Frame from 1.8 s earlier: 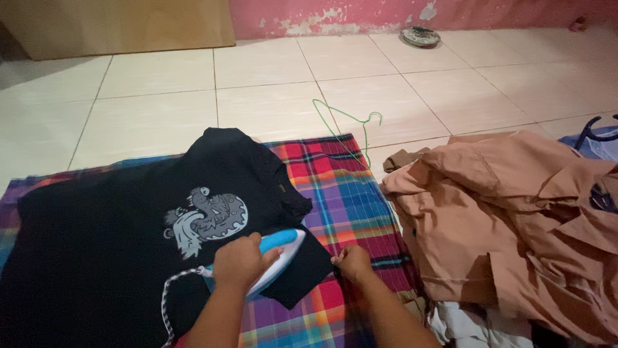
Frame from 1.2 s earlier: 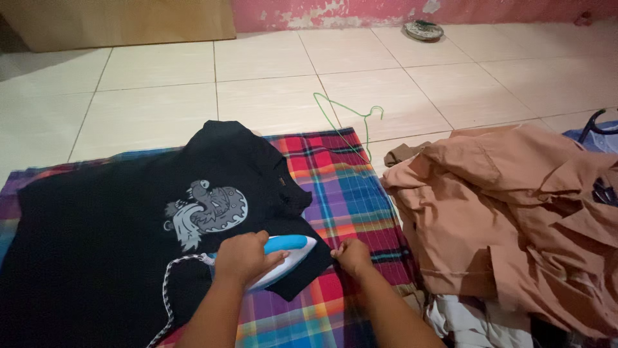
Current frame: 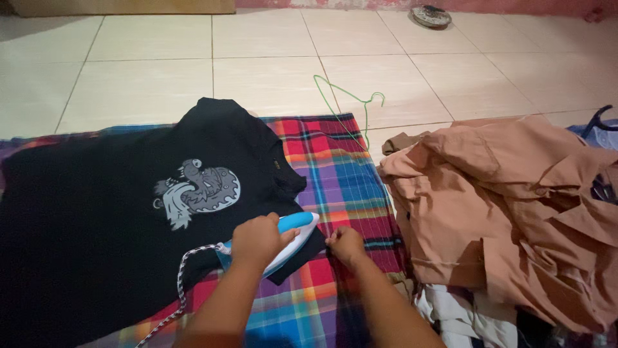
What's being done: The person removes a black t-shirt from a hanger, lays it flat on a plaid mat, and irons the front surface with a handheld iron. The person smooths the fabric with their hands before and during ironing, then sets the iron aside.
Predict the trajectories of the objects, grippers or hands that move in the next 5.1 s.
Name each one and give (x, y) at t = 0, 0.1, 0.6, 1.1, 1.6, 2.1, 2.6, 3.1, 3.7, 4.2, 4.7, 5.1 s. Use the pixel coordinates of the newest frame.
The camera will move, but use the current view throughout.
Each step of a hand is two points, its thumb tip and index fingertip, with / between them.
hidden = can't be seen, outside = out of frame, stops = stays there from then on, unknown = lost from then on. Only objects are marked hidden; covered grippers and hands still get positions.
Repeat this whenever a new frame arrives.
blue and white iron: (280, 242) (278, 243) (286, 243) (278, 251) (260, 252) (175, 255) (46, 299) outside outside outside outside outside
black t-shirt with dragon print: (143, 210) (144, 209) (141, 211) (148, 211) (147, 214) (143, 228) stops
left hand: (298, 233)/(274, 229) (294, 239)/(271, 235) (305, 235)/(283, 229) (291, 251)/(269, 245) (263, 253)/(238, 249) (145, 268)/(117, 280) outside outside outside outside outside outside
right hand: (328, 241)/(333, 242) (329, 240)/(333, 242) (327, 242)/(334, 243) (332, 242)/(339, 243) (335, 239)/(339, 235) (256, 247)/(261, 233) (124, 305)/(127, 282) outside outside outside outside outside

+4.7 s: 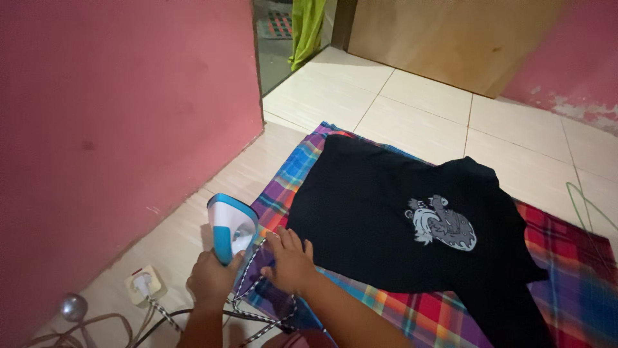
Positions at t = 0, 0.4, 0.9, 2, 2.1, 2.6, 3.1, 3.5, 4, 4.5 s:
blue and white iron: (232, 230) (235, 221) (234, 216) (221, 216) stops
left hand: (244, 254)/(225, 256) (243, 249)/(223, 254) (238, 230)/(197, 211) (387, 227)/(379, 196) (393, 235)/(386, 204) (384, 253)/(380, 228) (388, 260)/(384, 236) (394, 271)/(390, 247) (349, 252)/(342, 231) (311, 219)/(297, 201)
right hand: (264, 274)/(269, 234) (261, 275)/(265, 233) (259, 268)/(263, 225) (442, 269)/(460, 240) (459, 280)/(477, 252) (482, 309)/(507, 295) (501, 289)/(514, 270) (514, 302)/(513, 307) (521, 316)/(532, 315) (511, 279)/(532, 280)

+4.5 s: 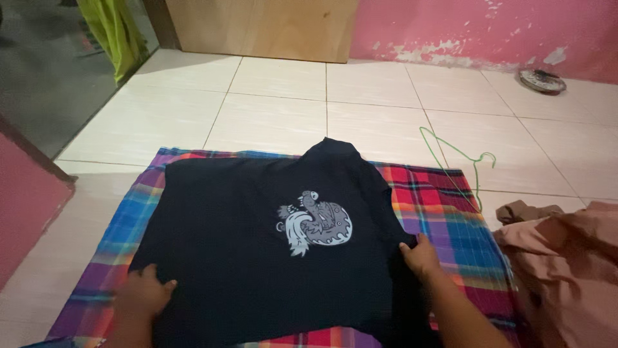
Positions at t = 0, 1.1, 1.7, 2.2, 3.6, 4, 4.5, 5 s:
black t-shirt with dragon print: (270, 244) (282, 259) (294, 301) (287, 283) (285, 278) stops
left hand: (174, 282)/(149, 267) (117, 250)/(102, 250) (139, 307)/(128, 302) (243, 276)/(235, 257) (209, 291)/(190, 274) (167, 286)/(162, 272) (161, 264)/(149, 269) (147, 274)/(130, 264)
right hand: (401, 243)/(418, 235) (435, 215)/(441, 214) (450, 290)/(459, 279) (411, 252)/(422, 248) (367, 258)/(381, 239) (305, 269)/(312, 243) (268, 270)/(276, 247) (251, 279)/(255, 246)

